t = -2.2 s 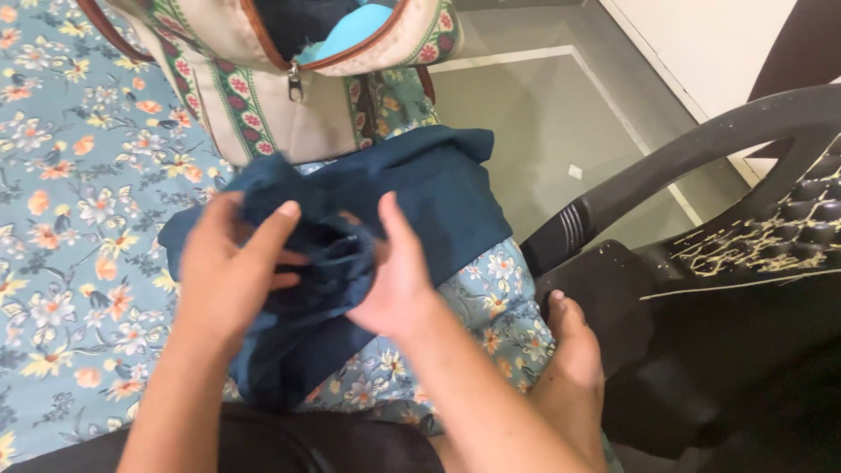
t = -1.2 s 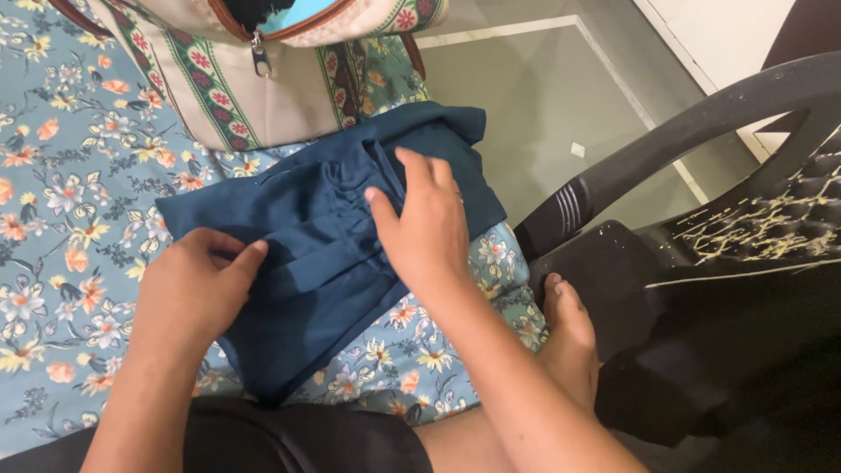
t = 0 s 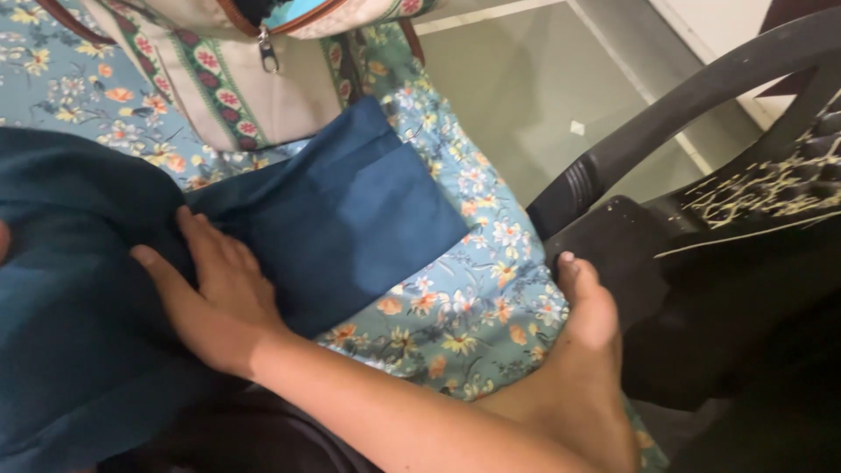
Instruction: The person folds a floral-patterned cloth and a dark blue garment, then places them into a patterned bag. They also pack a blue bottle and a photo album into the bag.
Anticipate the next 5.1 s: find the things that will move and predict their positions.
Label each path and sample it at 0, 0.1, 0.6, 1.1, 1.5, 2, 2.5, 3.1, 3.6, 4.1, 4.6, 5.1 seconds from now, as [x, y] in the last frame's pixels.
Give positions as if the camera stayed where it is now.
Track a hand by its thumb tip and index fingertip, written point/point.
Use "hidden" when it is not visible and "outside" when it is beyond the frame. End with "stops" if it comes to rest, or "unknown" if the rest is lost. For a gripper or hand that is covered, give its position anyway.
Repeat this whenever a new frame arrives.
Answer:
dark blue garment: [171, 243] [143, 254] [289, 238] [285, 233] [283, 243] [283, 243] [274, 235] [283, 232] [285, 223] stops
left hand: [48, 240]/[93, 246] [34, 228]/[84, 238] [316, 189]/[276, 162] [323, 240]/[242, 180] [313, 258]/[247, 195] [274, 314]/[193, 230] [210, 319]/[189, 311] [186, 330]/[170, 316] [185, 339]/[174, 340] [206, 348]/[185, 339] [211, 335]/[195, 334] [246, 348]/[208, 349]
right hand: [149, 258]/[194, 211] [157, 248]/[167, 219] [352, 217]/[299, 240] [311, 183]/[330, 126] [282, 226]/[284, 176] [388, 191]/[357, 164] [401, 263]/[379, 206] [253, 398]/[215, 364] [250, 347]/[222, 290] [254, 314]/[210, 283] [243, 295]/[229, 279] [265, 312]/[250, 303]

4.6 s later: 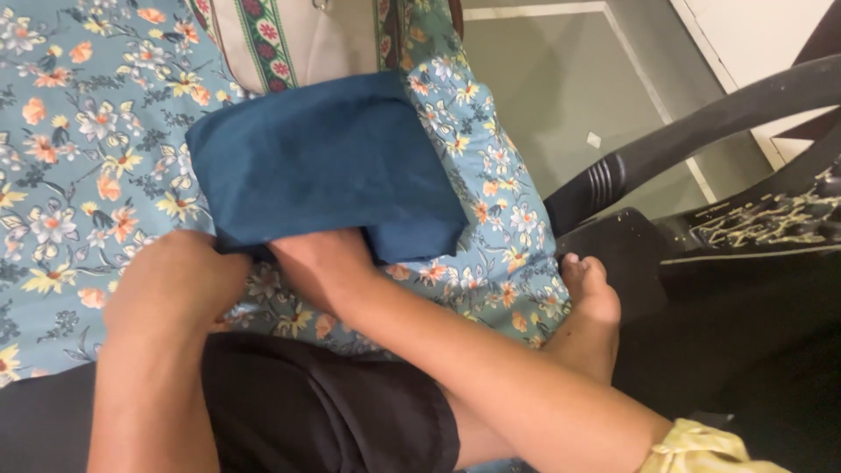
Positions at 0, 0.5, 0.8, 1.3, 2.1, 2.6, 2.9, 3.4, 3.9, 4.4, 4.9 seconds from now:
dark blue garment: [325, 168] [325, 168] [322, 179] [330, 177] [329, 185] [335, 185] [331, 189] [346, 200] [352, 214] [345, 229] [345, 220]
left hand: [234, 262]/[214, 261] [267, 282]/[226, 277] [286, 281]/[223, 291] [322, 182]/[295, 172] [393, 241]/[330, 133] [372, 177]/[300, 114] [261, 159]/[145, 169] [236, 158]/[178, 197] [459, 246]/[437, 169] [478, 295]/[480, 208] [466, 261]/[477, 231]
right hand: [271, 230]/[259, 211] [289, 252]/[276, 239] [284, 295]/[281, 281] [336, 169]/[314, 165] [366, 132]/[396, 92] [420, 176]/[419, 181] [408, 178]/[398, 170] [436, 218]/[453, 136] [447, 148]/[439, 117] [443, 129]/[432, 126] [437, 91]/[432, 98]

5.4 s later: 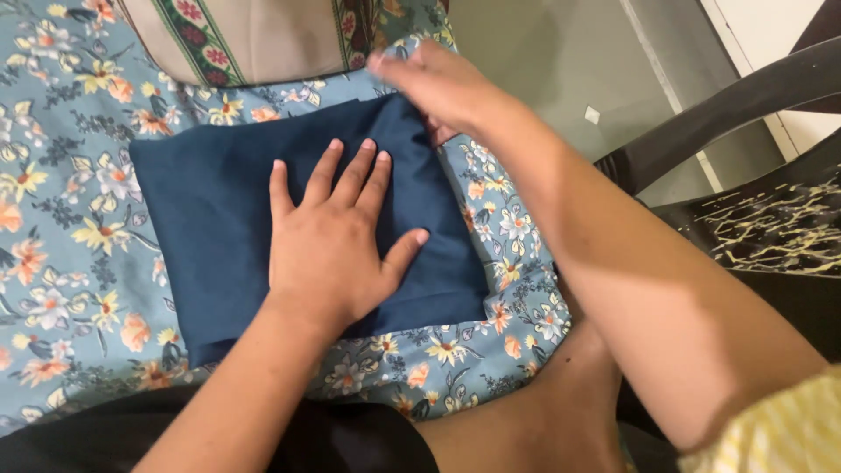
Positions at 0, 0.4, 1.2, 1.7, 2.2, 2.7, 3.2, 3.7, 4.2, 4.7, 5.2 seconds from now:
dark blue garment: [309, 226] [309, 232] [309, 232] [300, 214] [293, 189] [281, 75] [326, 213] [316, 209] [320, 224] [305, 193] [317, 216]
left hand: [419, 225]/[379, 147] [392, 238]/[374, 161] [286, 173]/[177, 132] [235, 198]/[178, 232] [201, 154]/[222, 157] outside/[135, 76] [277, 172]/[288, 208] [294, 227]/[211, 122] [297, 174]/[271, 156] [139, 59]/[153, 100] [314, 206]/[309, 239]
right hand: [384, 60]/[408, 74] [364, 188]/[371, 142] [359, 173]/[371, 133] [369, 166]/[420, 108] [270, 354]/[318, 182] [309, 103]/[320, 69] [389, 177]/[361, 184] [412, 243]/[440, 196] [342, 335]/[356, 251] [259, 340]/[250, 270] [365, 261]/[410, 196]

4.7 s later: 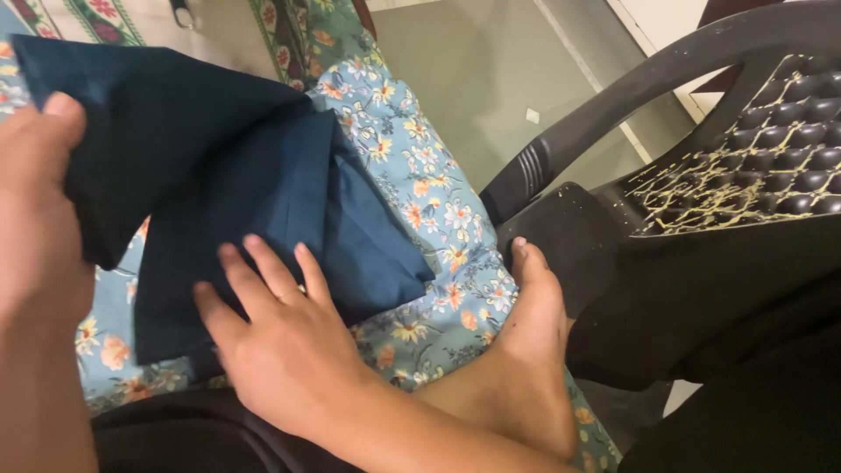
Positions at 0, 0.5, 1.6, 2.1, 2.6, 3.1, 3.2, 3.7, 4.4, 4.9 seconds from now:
dark blue garment: [250, 210] [264, 228] [259, 222] [251, 231] [284, 167] outside outside outside outside outside
cream bag with floral trim: [177, 26] [177, 26] [177, 26] [177, 26] [177, 26] [177, 26] [177, 26] [177, 26] outside outside
left hand: [66, 120]/[86, 152] [253, 218]/[257, 249] [221, 230]/[159, 190] [217, 226]/[188, 227] [312, 219]/[231, 136] [452, 52]/[439, 11] outside outside [334, 15]/[330, 2] [321, 202]/[339, 185]
right hand: [226, 347]/[206, 286] [311, 259]/[343, 194] [313, 213]/[367, 129] [305, 236]/[298, 116] [223, 112]/[246, 157] outside outside outside outside outside

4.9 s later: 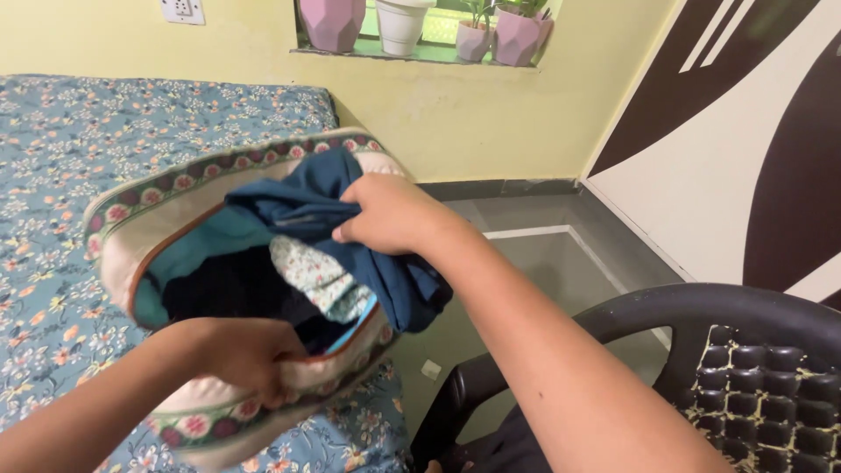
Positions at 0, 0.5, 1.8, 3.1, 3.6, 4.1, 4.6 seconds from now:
dark blue garment: [355, 234] [366, 284] [328, 316] [327, 318] [329, 318] [328, 306] [326, 304]
cream bag with floral trim: [250, 292] [229, 352] [234, 341] stops
left hand: [273, 406]/[295, 391] [306, 361]/[320, 374] [308, 305]/[272, 258] [330, 343]/[334, 299] [367, 362]/[339, 295] [356, 362]/[336, 294] [353, 357]/[336, 292]
right hand: [340, 239]/[344, 223] [353, 287]/[360, 268] [357, 291]/[372, 269] [307, 352]/[337, 302] [355, 298]/[389, 292] [373, 299]/[389, 295] [369, 300]/[387, 295]

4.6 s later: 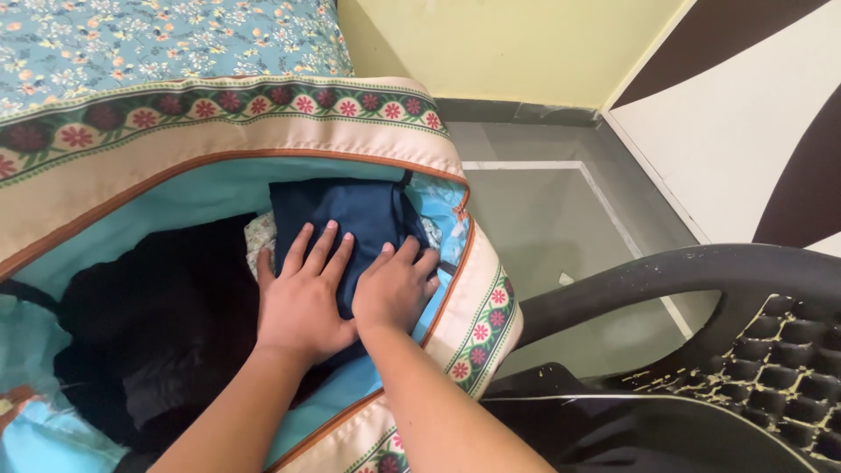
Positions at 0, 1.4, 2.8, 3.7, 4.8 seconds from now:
dark blue garment: [344, 252] [230, 343] stops
blue pump bottle: hidden outside outside [278, 283] [240, 272]
left hand: [365, 314]/[348, 232] outside outside [156, 333]/[118, 307] [156, 312]/[43, 290]
right hand: [386, 246]/[407, 242] outside outside/[13, 331] [340, 292]/[364, 220] [295, 246]/[329, 252]

